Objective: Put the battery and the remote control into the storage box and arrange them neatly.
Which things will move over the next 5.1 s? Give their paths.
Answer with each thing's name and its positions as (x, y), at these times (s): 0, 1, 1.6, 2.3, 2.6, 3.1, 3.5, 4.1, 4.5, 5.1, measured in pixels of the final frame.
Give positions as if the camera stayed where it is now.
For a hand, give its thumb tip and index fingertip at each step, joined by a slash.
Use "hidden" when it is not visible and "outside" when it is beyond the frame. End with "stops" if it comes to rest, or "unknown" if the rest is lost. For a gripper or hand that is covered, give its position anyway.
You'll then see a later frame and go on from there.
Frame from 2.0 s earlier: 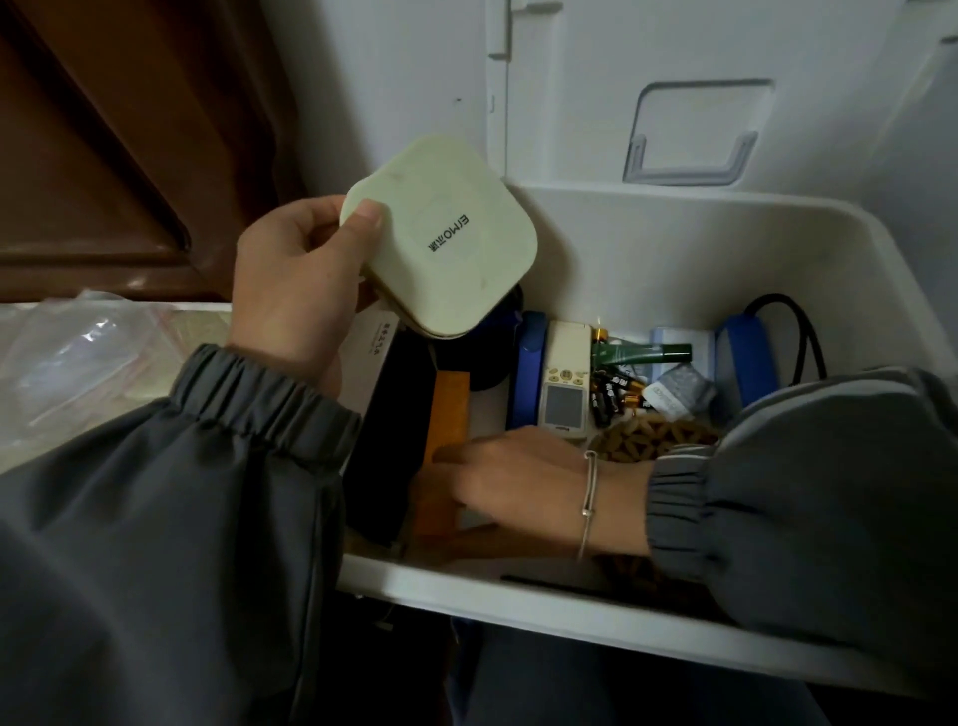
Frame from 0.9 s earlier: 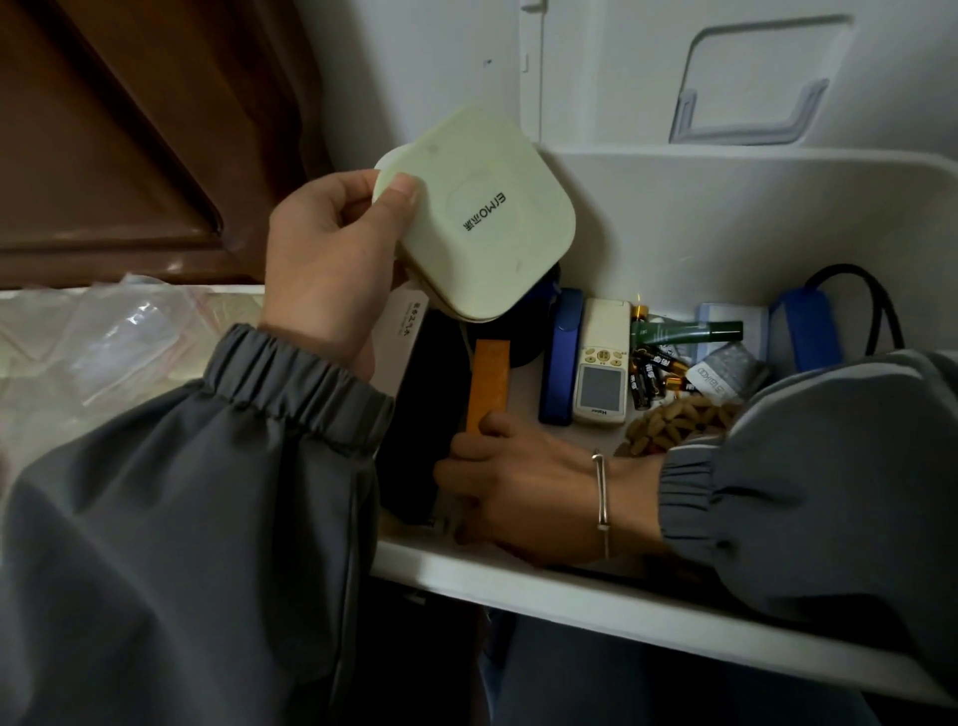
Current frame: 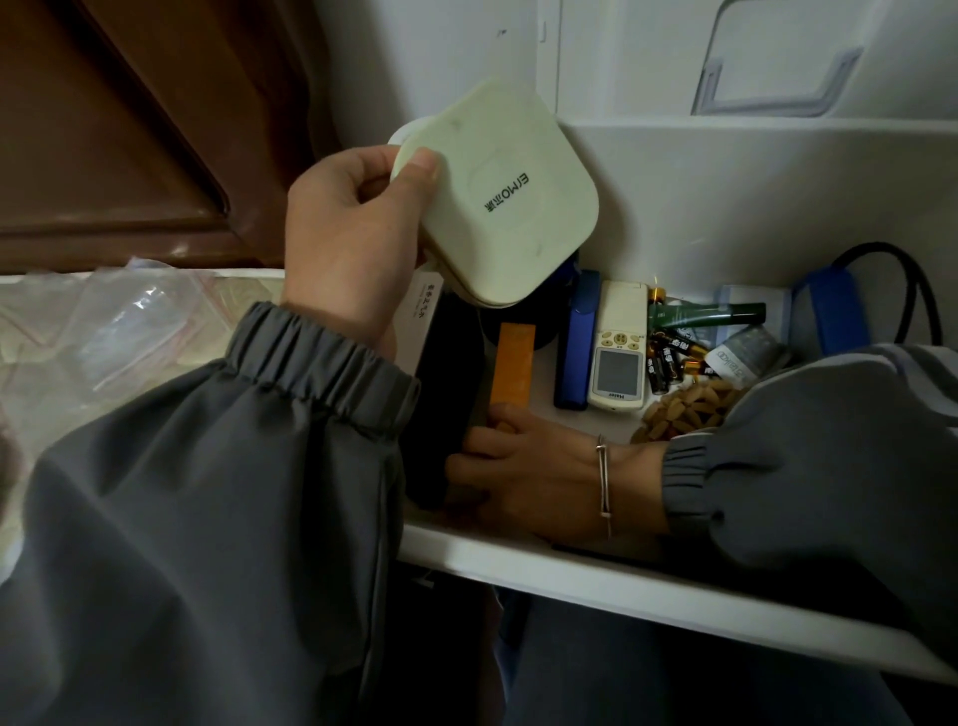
pale green square case: (498, 193) (491, 186) (514, 174) (504, 177) (506, 181) (629, 446) (628, 510) (655, 518) (661, 526) (736, 509)
long orange box: (512, 382) (516, 358) (518, 415) (474, 415) (482, 359) stops
white battery: hidden (451, 500) (675, 277) (669, 301) stops
left hand: (427, 151)/(438, 163) (423, 152)/(429, 159) (434, 141)/(431, 147) (436, 144)/(433, 149) (436, 144)/(433, 148) (558, 315)/(561, 315) (557, 397)/(555, 392) (579, 478)/(625, 417) (608, 467)/(633, 427) (696, 433)/(649, 421)
right hand: (472, 494)/(468, 501) (445, 493)/(450, 471) (685, 283)/(708, 283) (480, 424)/(488, 438) (520, 431)/(533, 440) (883, 292)/outside (950, 261)/outside (946, 267)/outside outside outside

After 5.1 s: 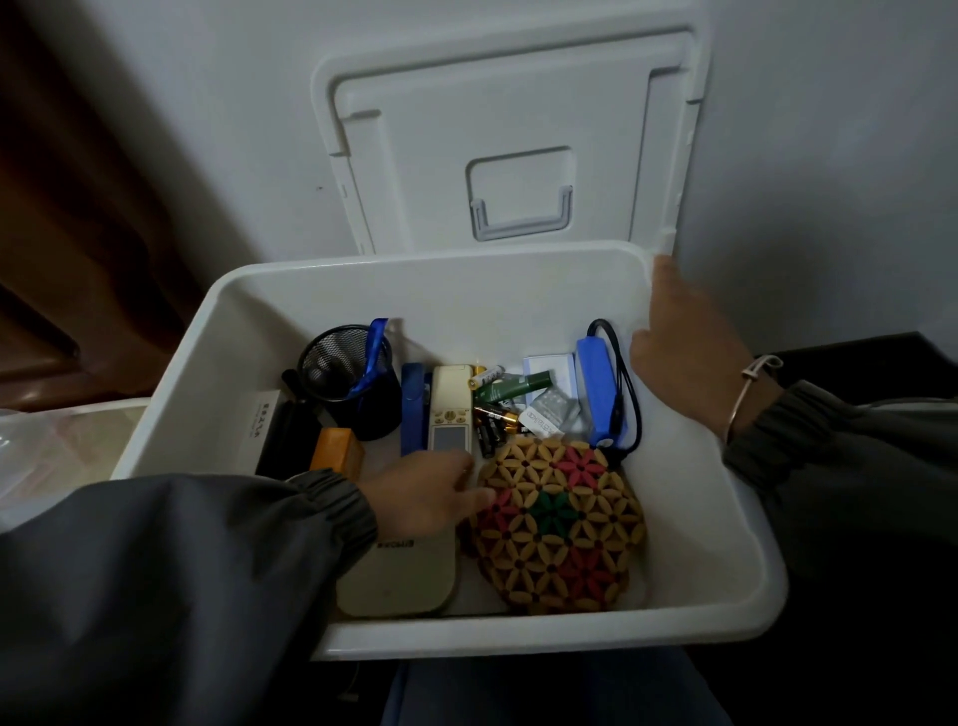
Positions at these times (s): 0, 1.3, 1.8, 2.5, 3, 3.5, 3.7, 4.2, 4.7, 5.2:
small translucent plastic box: (549, 374) (549, 374) (549, 374) (549, 374) (549, 374) (549, 374) (548, 372) (539, 321) (334, 437) (371, 425)
dark green tube: (515, 388) (515, 388) (515, 388) (515, 388) (538, 382) (538, 393) (533, 398) (519, 410) stops
left hand: (499, 487)/(477, 482) (530, 492)/(519, 506) (521, 496)/(506, 509) (532, 413)/(519, 351) (525, 402)/(522, 370) (541, 375)/(512, 386) (557, 361)/(546, 365) (533, 324)/(523, 313) (332, 436)/(313, 427) (362, 424)/(354, 380)

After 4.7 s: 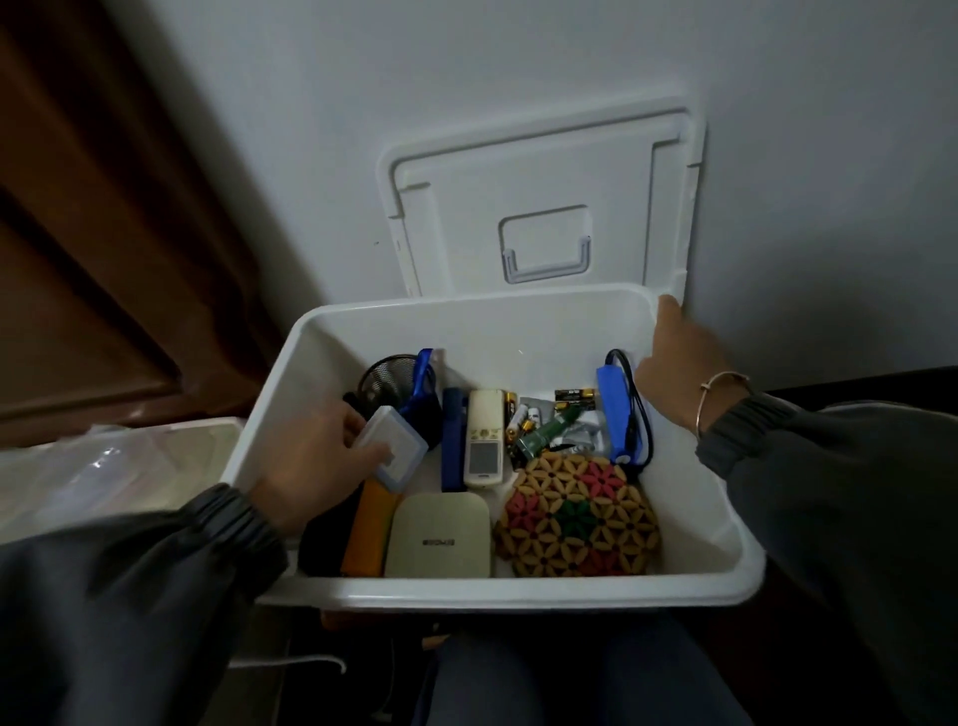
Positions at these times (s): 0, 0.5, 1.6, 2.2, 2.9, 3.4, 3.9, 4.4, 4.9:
small translucent plastic box: (389, 446) (416, 440) (417, 444) (421, 451) (432, 450) (441, 452) (454, 456) stops
dark green tube: (543, 434) (543, 434) (543, 434) (543, 434) (543, 434) (543, 434) (559, 424) (553, 413) (573, 532)
handful of batteries: (516, 437) (516, 437) (516, 437) (516, 437) (516, 437) (516, 437) (516, 437) (516, 437) (537, 452)
left hand: (388, 444)/(373, 436) (411, 436)/(404, 400) (415, 443)/(409, 441) (429, 449)/(417, 448) (430, 435)/(411, 456) (552, 417)/(529, 394) (546, 430)/(534, 421) (548, 426)/(531, 426) (577, 493)/(544, 476)
right hand: (652, 356)/(669, 288) (649, 357)/(665, 290) (647, 357)/(661, 301) (647, 357)/(663, 295) (648, 358)/(665, 293) (642, 357)/(655, 293) (656, 371)/(673, 301) (660, 382)/(663, 322) (658, 381)/(662, 320)

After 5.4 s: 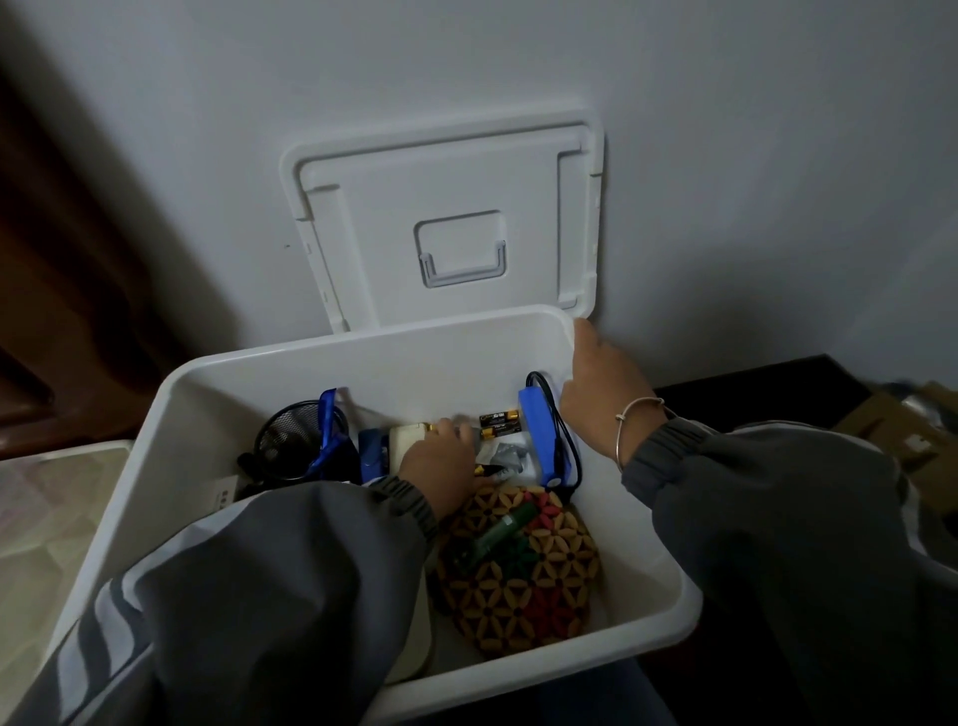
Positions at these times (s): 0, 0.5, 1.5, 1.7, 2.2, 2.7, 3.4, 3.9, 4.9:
gray and white sachets: (507, 457) (507, 457) (507, 457) (507, 457) (458, 439) (457, 437) (489, 443) (488, 312) (496, 299)
handful of batteries: (476, 466) (472, 431) (382, 409) (360, 405) (329, 394) (334, 390) (338, 391) (379, 399) (507, 429)
left hand: (499, 469)/(464, 425) (471, 439)/(477, 416) (412, 387)/(423, 394) (399, 374)/(406, 385) (375, 361)/(376, 373) (380, 361)/(380, 375) (384, 362)/(382, 378) (410, 390)/(413, 398) (499, 429)/(497, 408)
right hand: (567, 382)/(568, 320) (566, 381)/(569, 316) (568, 377)/(569, 322) (560, 374)/(572, 319) (461, 438)/(464, 423) (463, 435)/(466, 433) (508, 435)/(510, 431) (489, 320)/(494, 312) (499, 304)/(506, 304)

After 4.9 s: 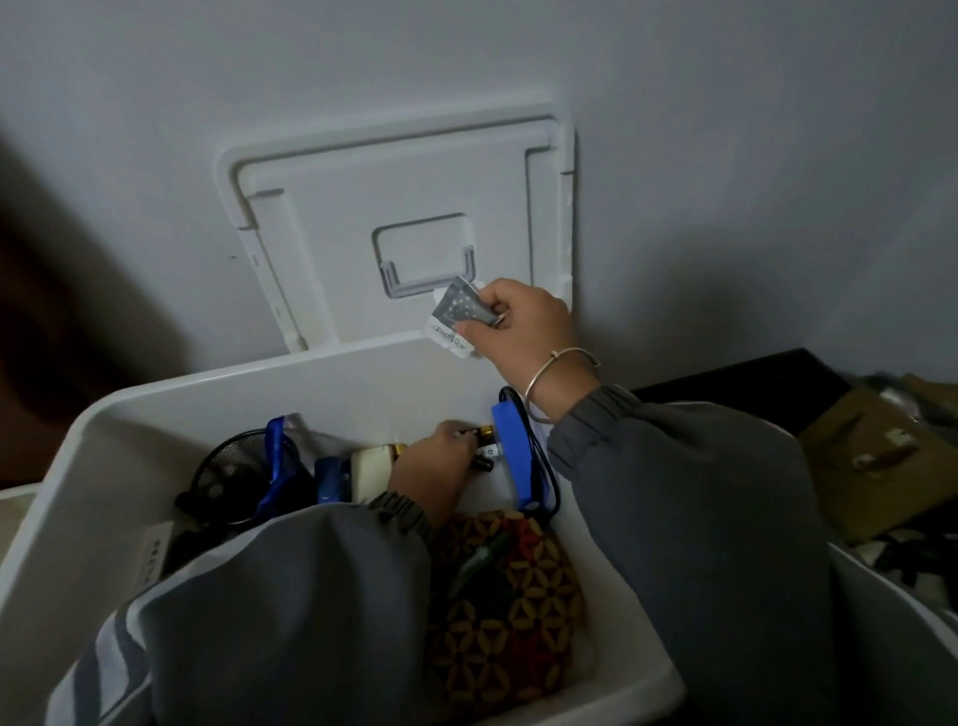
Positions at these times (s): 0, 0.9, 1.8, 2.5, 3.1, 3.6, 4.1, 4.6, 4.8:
handful of batteries: (481, 452) (476, 471) (483, 485) stops
black and gold battery: (426, 514) (426, 514) (426, 514) (426, 514) (426, 514) (438, 498) (446, 488) (449, 474) (448, 474)
left hand: (473, 451)/(471, 426) (470, 449)/(462, 425) (445, 480)/(442, 465) (464, 450)/(464, 437) (410, 505)/(439, 478) (426, 518)/(451, 479) (410, 512)/(444, 478) (430, 498)/(440, 477) (431, 492)/(431, 480)

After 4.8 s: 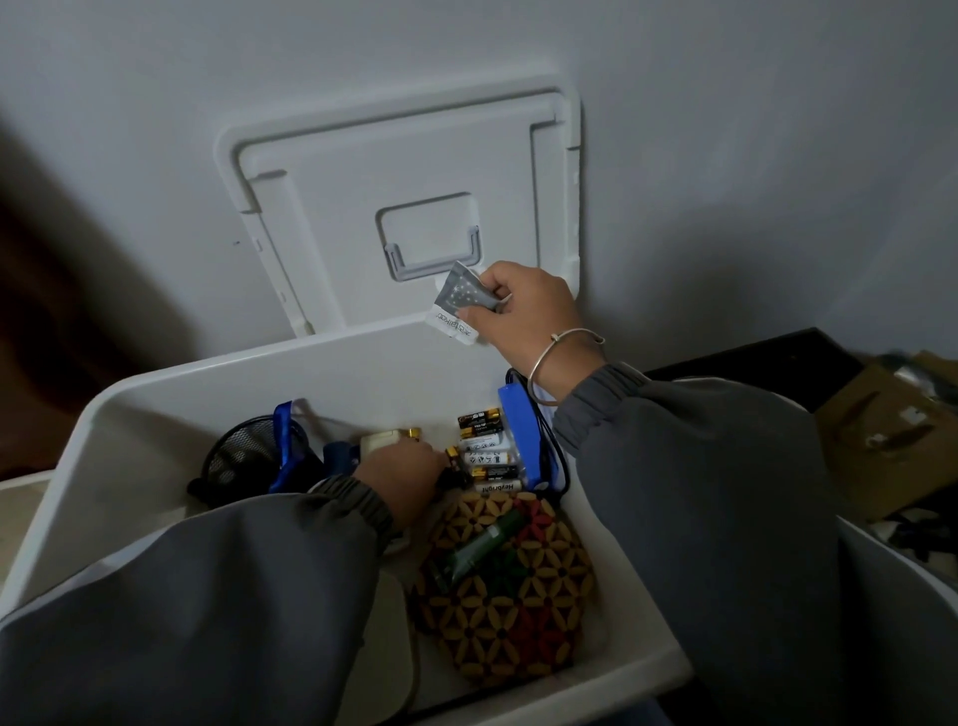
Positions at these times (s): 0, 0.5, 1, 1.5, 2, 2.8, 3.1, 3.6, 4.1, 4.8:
gray and white sachets: (461, 302) (464, 301) (463, 301) (465, 302) (462, 302) (463, 301) (462, 301) (462, 300) (464, 301) (433, 317)
black and gold battery: (457, 457) (489, 437) stops
black and gold battery: hidden hidden (449, 479) (488, 453) stops
black and gold battery: (413, 434) hidden hidden hidden hidden (447, 423) (480, 419) stops
left hand: (440, 474)/(440, 462) (489, 439)/(508, 400) (447, 463)/(464, 441) (485, 459)/(481, 446) (480, 449)/(473, 446) (439, 429)/(434, 422) (477, 414)/(483, 401) (465, 467)/(467, 476) (460, 457)/(476, 444) (361, 388)/(373, 381)
right hand: (464, 305)/(473, 305) (466, 306)/(476, 306) (465, 305)/(475, 306) (464, 305)/(475, 303) (465, 306)/(474, 305) (467, 306)/(474, 306) (465, 305)/(475, 305) (466, 304)/(476, 305) (466, 305)/(475, 305) (434, 327)/(436, 320)

